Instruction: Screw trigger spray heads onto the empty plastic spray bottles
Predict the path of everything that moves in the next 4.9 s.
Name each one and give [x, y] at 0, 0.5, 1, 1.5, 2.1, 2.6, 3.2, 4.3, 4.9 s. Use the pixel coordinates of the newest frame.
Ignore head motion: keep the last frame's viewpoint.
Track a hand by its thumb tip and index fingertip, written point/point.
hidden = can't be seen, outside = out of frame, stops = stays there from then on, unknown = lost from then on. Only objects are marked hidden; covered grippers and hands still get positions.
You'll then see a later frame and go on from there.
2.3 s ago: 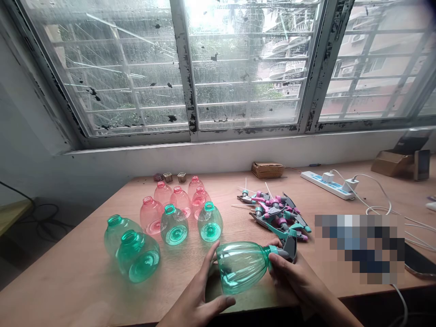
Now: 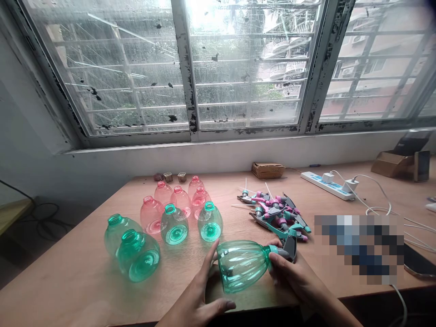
left hand: [229, 306]/[217, 240] [229, 304]/[220, 245] [229, 304]/[220, 244] [229, 305]/[220, 245] [229, 305]/[221, 245] [227, 300]/[218, 242] [229, 303]/[222, 246] [227, 297]/[216, 242] [227, 294]/[215, 241]

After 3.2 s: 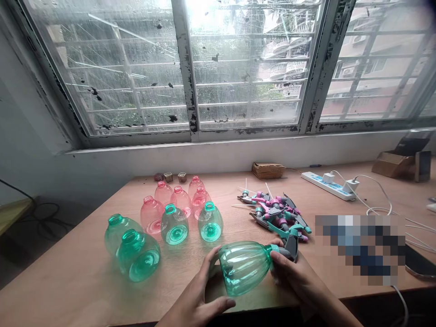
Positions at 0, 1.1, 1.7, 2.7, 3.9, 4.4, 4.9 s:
left hand: [229, 303]/[222, 246] [227, 297]/[216, 242] [227, 294]/[215, 241] [230, 307]/[222, 248] [226, 298]/[217, 243] stops

